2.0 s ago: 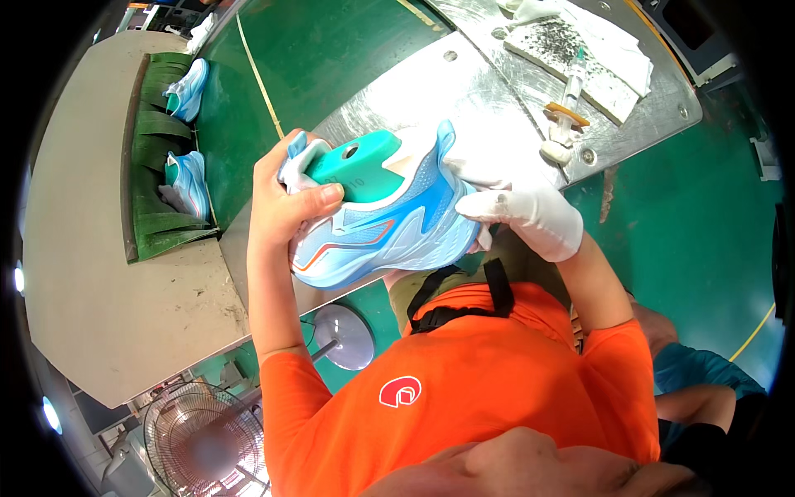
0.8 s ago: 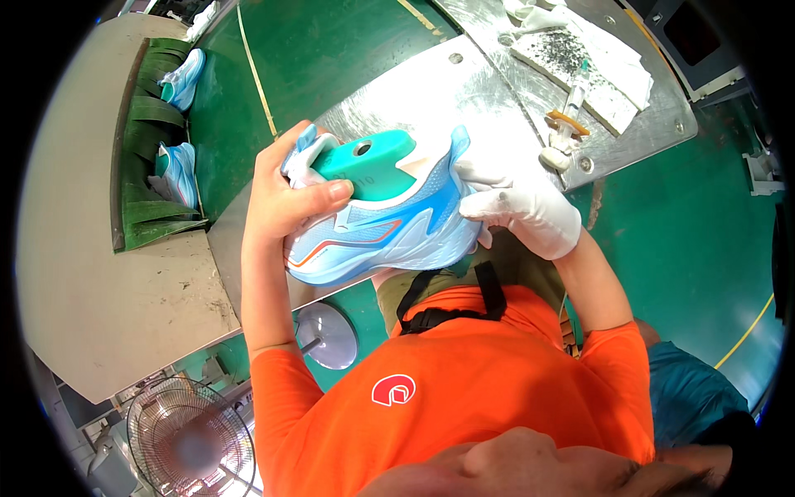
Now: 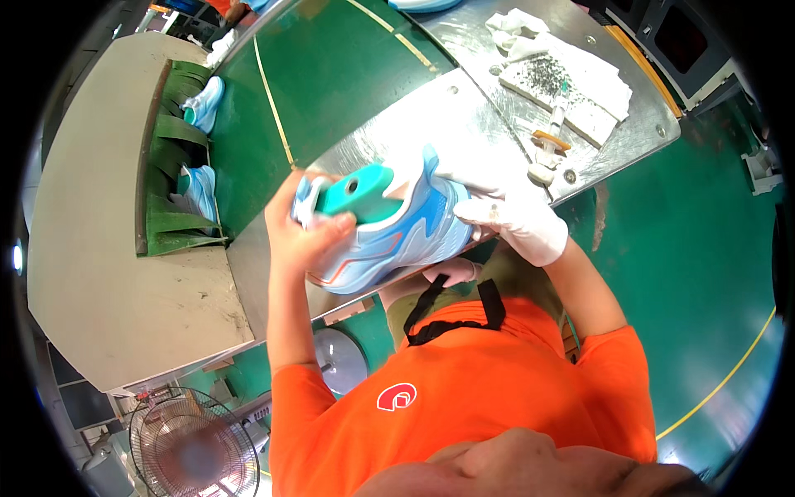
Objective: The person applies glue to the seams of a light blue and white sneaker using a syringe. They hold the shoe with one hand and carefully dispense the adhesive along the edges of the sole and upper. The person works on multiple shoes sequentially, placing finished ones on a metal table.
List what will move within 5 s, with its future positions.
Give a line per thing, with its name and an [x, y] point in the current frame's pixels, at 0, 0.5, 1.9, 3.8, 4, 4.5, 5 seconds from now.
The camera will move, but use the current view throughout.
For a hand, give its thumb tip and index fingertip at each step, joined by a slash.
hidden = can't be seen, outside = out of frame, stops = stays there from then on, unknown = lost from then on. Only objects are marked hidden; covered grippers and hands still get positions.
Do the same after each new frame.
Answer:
light blue and white sneaker: [383, 234] [373, 235] [376, 231] [370, 229] [372, 229] [371, 236] [365, 233]
left hand: [351, 218]/[329, 185] [385, 294]/[362, 270] [385, 300]/[360, 270] [383, 295]/[364, 271] [388, 297]/[366, 272] [384, 296]/[369, 279] [387, 296]/[367, 262]
right hand: [459, 208]/[440, 174] [474, 221]/[467, 202] [465, 236]/[453, 220] [462, 219]/[474, 210] [460, 226]/[471, 212] [484, 189]/[511, 164] [530, 189]/[546, 132]

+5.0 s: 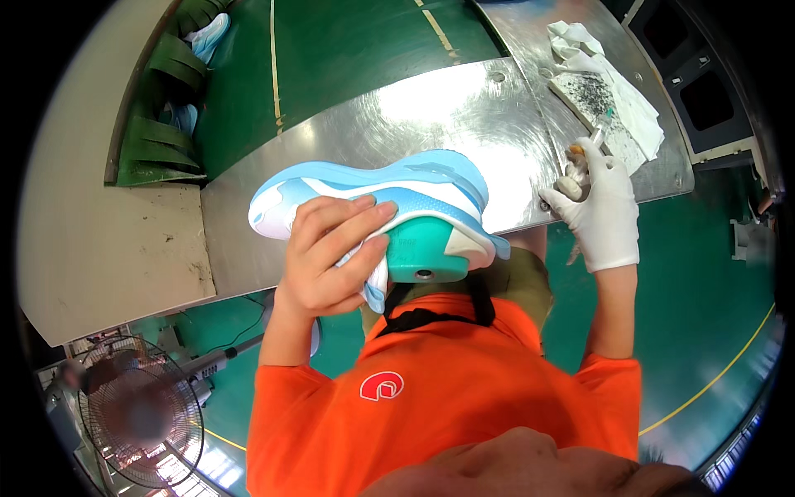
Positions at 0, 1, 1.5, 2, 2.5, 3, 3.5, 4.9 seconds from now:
light blue and white sneaker: [385, 201] [379, 187] [378, 185] [379, 195] [314, 199] [270, 182] [286, 200] [314, 135]
glue syringe with green tip: [588, 149] [530, 200] [522, 202] [566, 174] [581, 131] [569, 129] [575, 120] [567, 127]
left hand: [394, 277]/[384, 236] [398, 266]/[379, 223] [399, 267]/[379, 224] [385, 256]/[380, 233] [274, 250]/[234, 212] [209, 189]/[205, 180] [242, 152]/[247, 141] [324, 109]/[295, 91]
right hand: [551, 196]/[582, 146] [647, 278]/[550, 209] [635, 264]/[542, 210] [651, 256]/[576, 179] [540, 189]/[570, 140] [530, 168]/[556, 132] [542, 159]/[568, 120] [520, 161]/[553, 123]

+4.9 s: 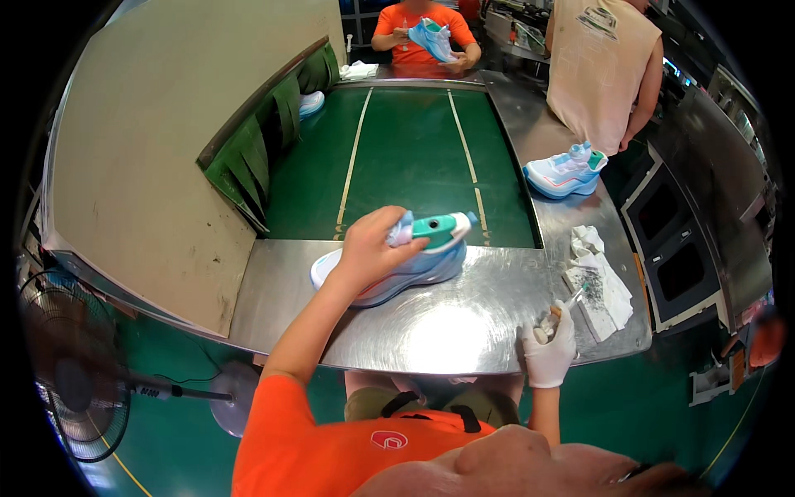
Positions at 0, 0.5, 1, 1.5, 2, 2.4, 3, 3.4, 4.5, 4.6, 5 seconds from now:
light blue and white sneaker: [407, 261] [439, 275] [565, 271] [571, 318] [564, 327] [554, 331] [554, 320] [551, 319] [579, 298] [557, 285] [552, 270]
glue syringe with green tip: [566, 306] [586, 300] [643, 211] [665, 244] [667, 248] [660, 240] [658, 231] [652, 225] [671, 236] [657, 223] [656, 213]
left hand: [425, 247]/[409, 222] [473, 363]/[480, 355] [532, 376]/[544, 376] [569, 329]/[594, 311] [594, 296]/[611, 259] [606, 287]/[611, 267] [587, 251]/[598, 241] [567, 281]/[583, 248] [534, 372]/[534, 304] [535, 392]/[537, 327] [532, 341]/[524, 288]
right hand: [528, 325]/[558, 302] [573, 316]/[581, 300] [588, 272]/[638, 219] [603, 292]/[655, 250] [591, 309]/[654, 259] [579, 306]/[643, 253] [585, 296]/[644, 243] [573, 293]/[638, 240] [611, 260]/[652, 236] [603, 250]/[642, 228] [580, 229]/[630, 217]

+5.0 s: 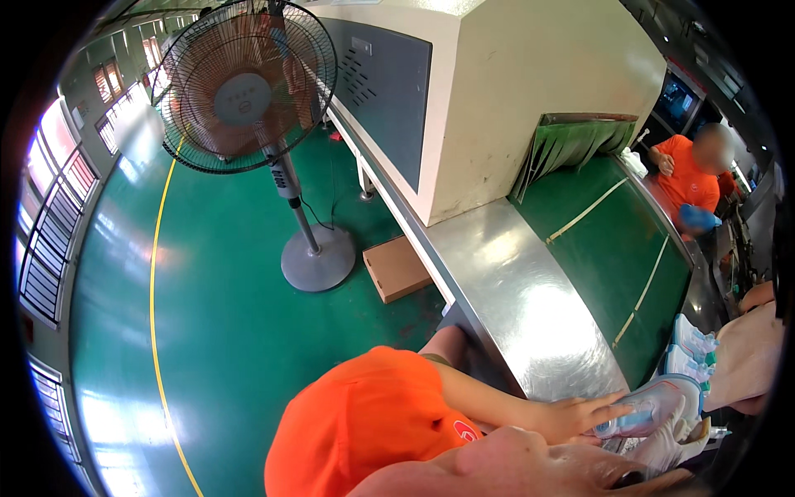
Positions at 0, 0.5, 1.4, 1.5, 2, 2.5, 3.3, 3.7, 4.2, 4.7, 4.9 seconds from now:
light blue and white sneaker: [640, 414] [569, 329] [511, 270] [512, 270] [515, 271] [516, 264] [508, 239] [507, 230] stops
glue syringe with green tip: [713, 434] [671, 430] [617, 454] [617, 455] [620, 453] [616, 454] [619, 458] [615, 462] [602, 470] [619, 460] [620, 454]
light blue and white sneaker: [686, 368] [686, 368] [686, 368] [686, 368] [686, 368] [686, 368] [686, 368] [686, 368] [684, 382] [634, 374] [599, 356]
left hand: [591, 442]/[627, 405] [569, 326]/[574, 303] [538, 249]/[542, 235] [538, 249]/[542, 235] [537, 249]/[538, 233] [533, 245]/[534, 231] [507, 223]/[523, 206] [607, 266]/[627, 254] [677, 387]/[687, 362] [619, 379]/[625, 342] [589, 375]/[588, 327]
right hand: [680, 403]/[700, 425] [633, 420]/[657, 424] [601, 441]/[616, 449] [601, 441]/[617, 449] [598, 447]/[609, 453] [596, 440]/[610, 450] [595, 442]/[614, 451] [589, 445]/[611, 456] [576, 449]/[596, 464] [591, 446]/[614, 455] [597, 441]/[614, 451]

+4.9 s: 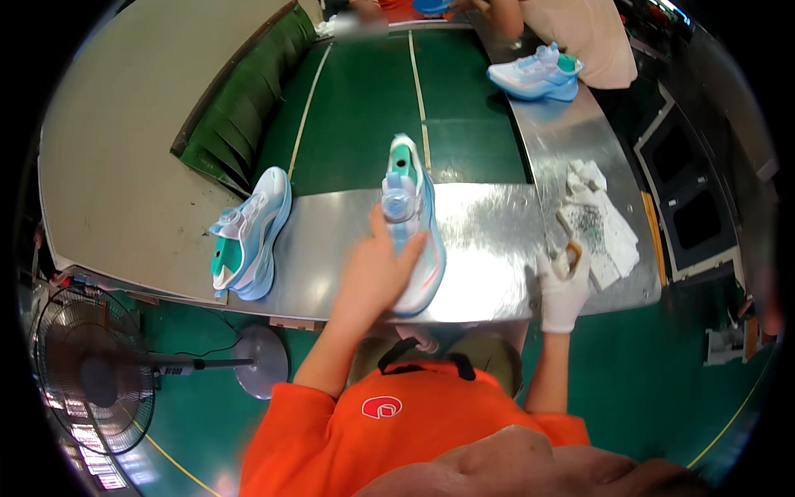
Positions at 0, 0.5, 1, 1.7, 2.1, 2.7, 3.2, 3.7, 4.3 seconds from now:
glue syringe with green tip: [579, 239] [584, 250] [426, 249] [400, 247] [403, 247] [413, 249] [419, 251] [428, 248] [440, 247]
light blue and white sneaker: [410, 230] [437, 258] [402, 279] [387, 268] [388, 267] [391, 269] [396, 274] [400, 277] [403, 277]
left hand: [435, 244]/[389, 208] [407, 266]/[419, 219] [382, 310]/[396, 295] [392, 301]/[402, 283] [395, 299]/[403, 280] [390, 299]/[403, 286] [387, 303]/[402, 294] [389, 307]/[400, 297] [383, 307]/[398, 292]
right hand: [541, 257]/[572, 241] [559, 280]/[580, 258] [507, 239]/[454, 252] [498, 222]/[421, 242] [486, 225]/[426, 243] [508, 217]/[441, 247] [520, 212]/[451, 245] [531, 202]/[460, 244] [519, 208]/[471, 251]

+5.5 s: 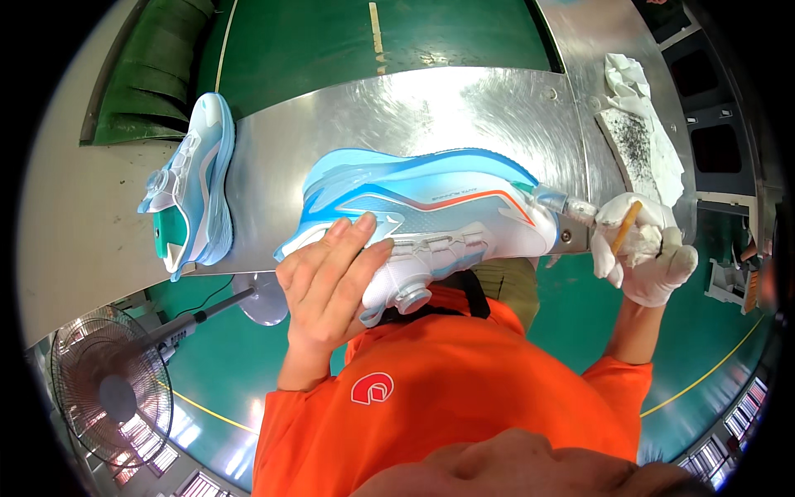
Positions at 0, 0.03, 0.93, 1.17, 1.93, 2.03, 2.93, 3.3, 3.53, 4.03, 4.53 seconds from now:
glue syringe with green tip: [571, 206] [573, 208] [652, 209] [662, 197] [663, 199] [654, 202] [594, 239] [594, 242] [593, 249] [594, 264] [595, 275]
light blue and white sneaker: [422, 224] [424, 223] [433, 218] [426, 215] [446, 215] [449, 210] [447, 205] [449, 203] [448, 206] [454, 217] [457, 219]
left hand: [363, 268]/[379, 245] [364, 268]/[379, 244] [375, 260]/[398, 230] [378, 253]/[415, 227] [385, 255]/[409, 227] [385, 262]/[396, 223] [382, 259]/[387, 209] [383, 261]/[385, 211] [381, 268]/[381, 216] [402, 288]/[395, 249] [406, 286]/[403, 251]
right hand: [709, 261]/[597, 211] [708, 262]/[599, 211] [685, 298]/[658, 216] [662, 254]/[668, 203] [640, 236]/[658, 200] [631, 238]/[647, 208] [658, 327]/[597, 245] [656, 327]/[595, 251] [649, 335]/[591, 260] [640, 352]/[589, 272] [625, 362]/[595, 286]

